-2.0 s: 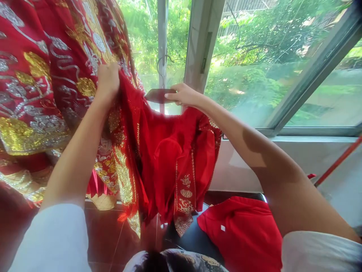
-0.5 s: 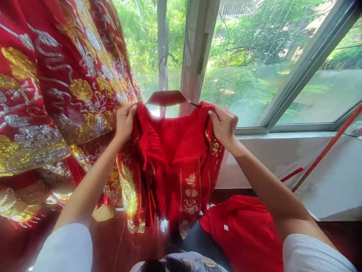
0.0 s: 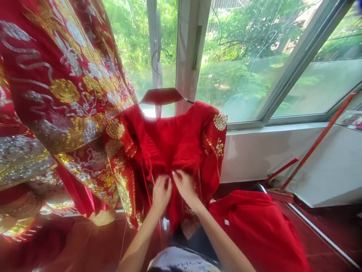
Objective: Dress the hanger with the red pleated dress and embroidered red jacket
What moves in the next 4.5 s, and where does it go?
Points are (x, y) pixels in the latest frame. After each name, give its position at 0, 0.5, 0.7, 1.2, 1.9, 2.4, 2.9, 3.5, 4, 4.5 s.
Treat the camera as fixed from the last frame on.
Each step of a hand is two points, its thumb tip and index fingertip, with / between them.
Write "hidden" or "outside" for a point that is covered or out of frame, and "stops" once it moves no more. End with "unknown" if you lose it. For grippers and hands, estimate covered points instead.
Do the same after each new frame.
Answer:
left hand: (166, 184)/(169, 184) (165, 188)/(167, 188) (167, 200)/(170, 206) (168, 192)/(170, 192) (172, 189)/(174, 192) (170, 181)/(164, 177) (170, 161)/(171, 167) (171, 183)/(170, 179) (170, 164)/(170, 166) (167, 167)/(159, 164)
right hand: (178, 175)/(177, 181) (165, 184)/(167, 190) (168, 196)/(169, 204) (169, 190)/(168, 197) (169, 159)/(169, 162) (176, 156)/(177, 157) (178, 168)/(177, 172) (170, 169)/(171, 173) (174, 172)/(174, 177) (171, 173)/(173, 179)

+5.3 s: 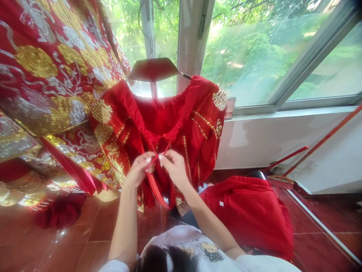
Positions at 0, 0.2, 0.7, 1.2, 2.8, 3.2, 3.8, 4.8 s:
red pleated dress: (161, 142) (161, 141) (163, 142) (162, 142) (165, 152) stops
left hand: (152, 160)/(155, 158) (150, 157)/(151, 160) (133, 154)/(139, 160) (112, 196)/(116, 185) (153, 118)/(151, 113) (148, 104)/(146, 106) (127, 101)/(126, 103) (155, 108)/(154, 111)
right hand: (159, 155)/(162, 160) (158, 155)/(161, 160) (160, 155)/(163, 160) (163, 155)/(167, 160) (175, 112)/(171, 111) (174, 102)/(171, 100) (175, 115)/(172, 106) (163, 102)/(151, 79)

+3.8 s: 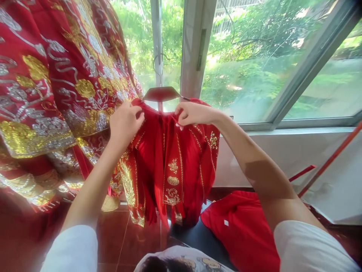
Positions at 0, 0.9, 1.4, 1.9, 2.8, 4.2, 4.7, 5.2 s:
red pleated dress: (169, 161) (170, 160) (170, 160) (170, 160) (171, 156) (168, 149) stops
red jacket with gold embroidery: (240, 230) (240, 230) (240, 230) (240, 230) (240, 230) (255, 210) (269, 225) (235, 215)
left hand: (142, 114)/(141, 116) (162, 120)/(162, 122) (158, 119)/(155, 122) unknown
right hand: (178, 126)/(176, 119) (168, 116)/(160, 100) (175, 115)/(169, 102) (175, 117)/(173, 108) (198, 96)/(196, 104) (274, 201)/(282, 194) (273, 203)/(275, 194) (257, 222)/(248, 218)

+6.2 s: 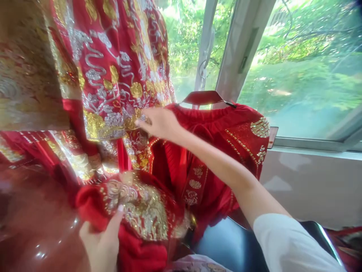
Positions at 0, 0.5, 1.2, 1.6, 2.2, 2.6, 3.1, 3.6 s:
dark brown clothes hanger: (203, 97) (203, 97) (201, 95) (215, 90) (210, 94) stops
red pleated dress: (204, 166) (204, 166) (205, 161) (215, 157) (210, 156) stops
red jacket with gold embroidery: (189, 208) (111, 173) (165, 167) (175, 172) (172, 165) (174, 109) (160, 105) (187, 155)
right hand: (140, 127)/(148, 131) (160, 112)/(154, 107) (198, 73)/(194, 67) (170, 89)/(176, 92) (173, 101)/(173, 87) (178, 97)/(178, 91) (182, 94)/(179, 91) (184, 96)/(178, 87)

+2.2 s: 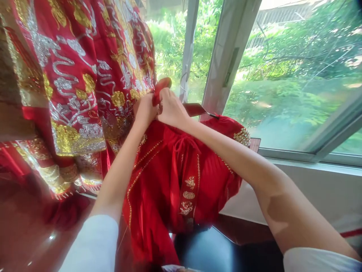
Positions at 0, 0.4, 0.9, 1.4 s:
red jacket with gold embroidery: (144, 189) (151, 127) (136, 121) (150, 182)
left hand: (157, 105)/(157, 103) (166, 113)/(165, 109) (128, 118)/(124, 113) (179, 116)/(165, 100)
right hand: (157, 114)/(156, 100) (162, 110)/(163, 103) (167, 107)/(164, 104) (168, 109)/(163, 100)

